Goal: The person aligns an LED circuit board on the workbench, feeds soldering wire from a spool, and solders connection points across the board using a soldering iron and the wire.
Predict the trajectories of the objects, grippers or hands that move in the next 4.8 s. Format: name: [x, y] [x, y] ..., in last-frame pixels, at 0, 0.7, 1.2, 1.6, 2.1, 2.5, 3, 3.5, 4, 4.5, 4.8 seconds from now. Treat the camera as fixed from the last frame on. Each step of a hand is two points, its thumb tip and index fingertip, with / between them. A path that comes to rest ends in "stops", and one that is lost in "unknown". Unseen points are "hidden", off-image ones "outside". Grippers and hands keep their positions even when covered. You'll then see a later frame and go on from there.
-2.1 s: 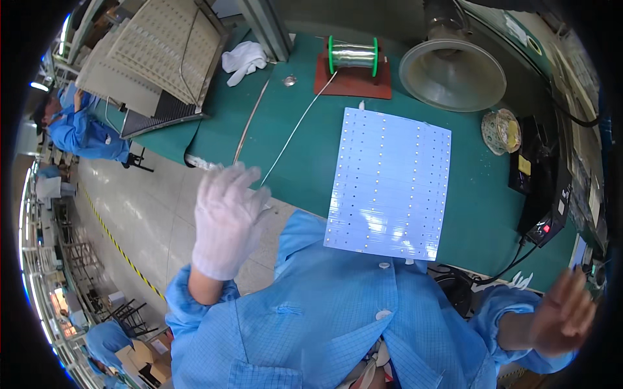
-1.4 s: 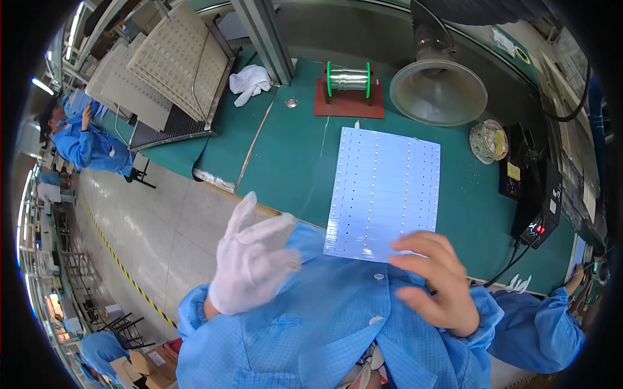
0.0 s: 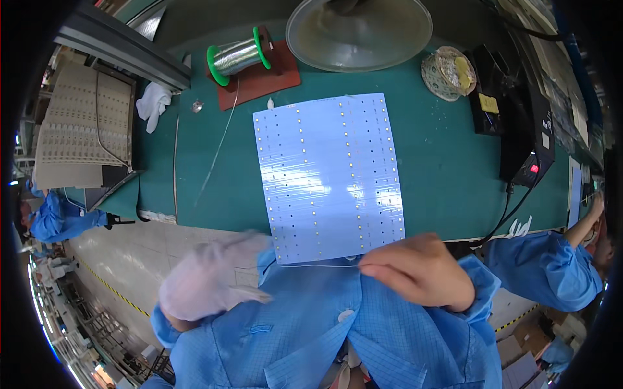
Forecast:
black soldering iron: [511, 109] [511, 109] [511, 109] [472, 121] [481, 129] [472, 148] [404, 144] [430, 126] [426, 143] [370, 123] [368, 124]
thin silver solder wire: [307, 265] [210, 233] [211, 175] [200, 177] [216, 181] [207, 160] [215, 164] [218, 171] stops
left hand: [269, 292]/[263, 248] [330, 232]/[339, 226] [308, 119]/[306, 101] [310, 122]/[311, 101] [320, 122]/[319, 113] [318, 121]/[320, 111] [325, 124]/[323, 113] [317, 124]/[323, 115] [316, 140]/[320, 129] [321, 137]/[323, 123] [315, 139]/[320, 131]
right hand: [372, 274]/[372, 269] [410, 226]/[410, 217] [543, 122]/[528, 104] [474, 141]/[476, 125] [468, 155]/[473, 145] [467, 153]/[471, 143] [438, 163]/[433, 150] [463, 158]/[463, 144] [471, 171]/[462, 156] [413, 155]/[419, 142] [408, 161]/[417, 144]

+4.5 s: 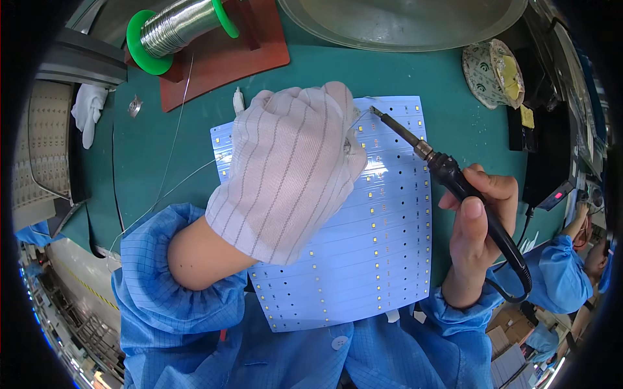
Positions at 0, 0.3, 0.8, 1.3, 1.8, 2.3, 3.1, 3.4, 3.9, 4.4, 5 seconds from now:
black soldering iron: [451, 177] [445, 177] [445, 175] [442, 182] [420, 204] [443, 186] [436, 175] [436, 175] [476, 184] [452, 191] [448, 183]
thin silver solder wire: [189, 177] [189, 176] [189, 177] [189, 179] [191, 177] [189, 178] [191, 178] [191, 178] [199, 199] [194, 192] [207, 177]
left hand: [324, 152]/[330, 132] [313, 152]/[323, 142] [331, 142]/[324, 121] [327, 130]/[330, 110] [333, 133]/[340, 110] [332, 142]/[332, 121] [332, 128]/[332, 111] [335, 129]/[334, 108] [327, 156]/[337, 138] [335, 154]/[336, 127] [339, 143]/[336, 122]
right hand: [468, 201]/[470, 176] [458, 208]/[467, 179] [465, 201]/[469, 172] [467, 212]/[465, 177] [407, 236]/[446, 207] [452, 215]/[472, 185] [455, 204]/[465, 178] [455, 206]/[464, 179] [500, 213]/[495, 183] [472, 223]/[472, 194] [465, 215]/[468, 193]

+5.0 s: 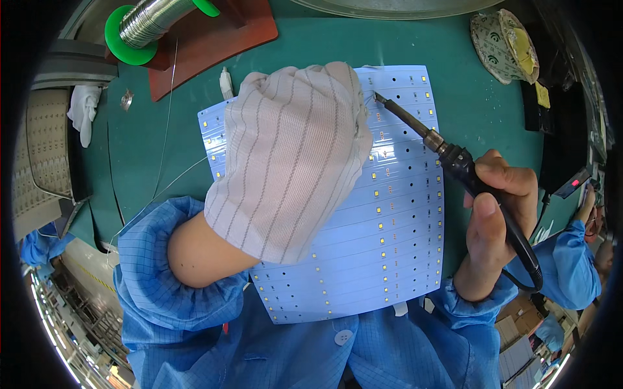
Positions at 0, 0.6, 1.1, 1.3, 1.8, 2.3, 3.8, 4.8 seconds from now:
black soldering iron: [461, 167] [447, 191] [429, 201] [516, 163] [517, 183] [461, 194] [430, 221] [475, 170]
thin silver solder wire: [182, 175] [170, 187] [169, 186] [171, 190] [168, 204] [175, 204] [176, 201] [179, 217]
left hand: [328, 122]/[321, 98] [314, 126]/[314, 113] [315, 128]/[315, 111] [318, 128]/[317, 110] [336, 149]/[338, 122] [331, 147]/[321, 118] [328, 152]/[326, 125] [324, 149]/[328, 109]
right hand: [480, 203]/[483, 175] [450, 229]/[474, 198] [417, 244]/[456, 213] [506, 200]/[521, 167] [535, 227]/[536, 185] [482, 233]/[488, 196] [415, 257]/[450, 237] [510, 190]/[496, 161]

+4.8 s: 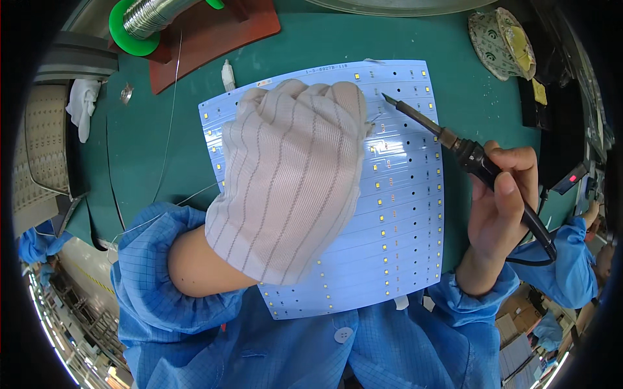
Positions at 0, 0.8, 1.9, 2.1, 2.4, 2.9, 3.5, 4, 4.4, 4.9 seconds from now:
black soldering iron: [476, 162] [498, 166] [511, 167] [484, 148] [469, 138] [467, 178] [459, 176] [458, 170] [460, 172] [434, 202]
thin silver solder wire: [190, 197] [190, 197] [209, 193] [182, 224] [181, 197] [175, 196] [185, 184] [177, 188] [193, 173] [178, 191]
left hand: [335, 139]/[340, 101] [336, 143]/[324, 101] [341, 195]/[377, 161] [355, 218]/[399, 185] [311, 169]/[330, 145] [326, 139]/[328, 109] [331, 135]/[327, 106] [322, 126]/[320, 105] [329, 123]/[330, 112] [325, 131]/[322, 108]
right hand: [508, 179]/[495, 155] [484, 252]/[483, 195] [429, 220]/[460, 222] [420, 200]/[461, 205] [425, 186]/[448, 188] [482, 216]/[491, 182] [468, 212]/[479, 181] [479, 203]/[478, 174] [471, 208]/[477, 182] [428, 231]/[451, 207]

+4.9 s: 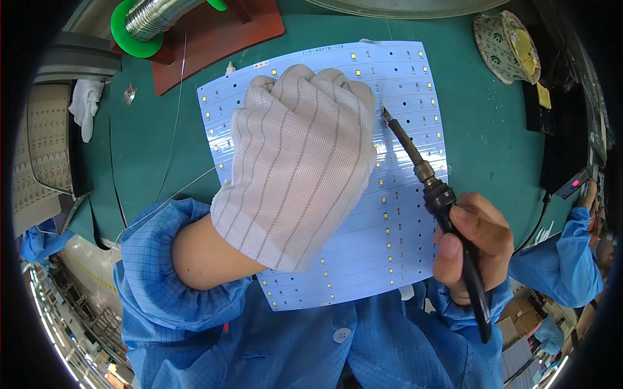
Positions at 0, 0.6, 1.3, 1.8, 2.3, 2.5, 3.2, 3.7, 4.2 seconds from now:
black soldering iron: [442, 204] [481, 183] [483, 193] [465, 196] [468, 189] [462, 202] [438, 221] [543, 171] [518, 167]
thin silver solder wire: [189, 184] [189, 186] [206, 187] [196, 194] [210, 179] [197, 191] [201, 188] [204, 196] [197, 199]
left hand: [338, 130]/[336, 108] [334, 131]/[340, 113] [339, 160]/[350, 125] [342, 149]/[345, 118] [348, 140]/[350, 123] [344, 141]/[350, 124] [346, 148]/[353, 127] [354, 148]/[364, 131] [344, 141]/[336, 131]
right hand: [435, 233]/[458, 210] [486, 226]/[500, 189] [500, 230]/[503, 202] [478, 224]/[485, 200] [481, 224]/[485, 198] [470, 235]/[482, 210] [430, 247]/[451, 232] [525, 149]/[538, 129] [492, 162]/[515, 144]

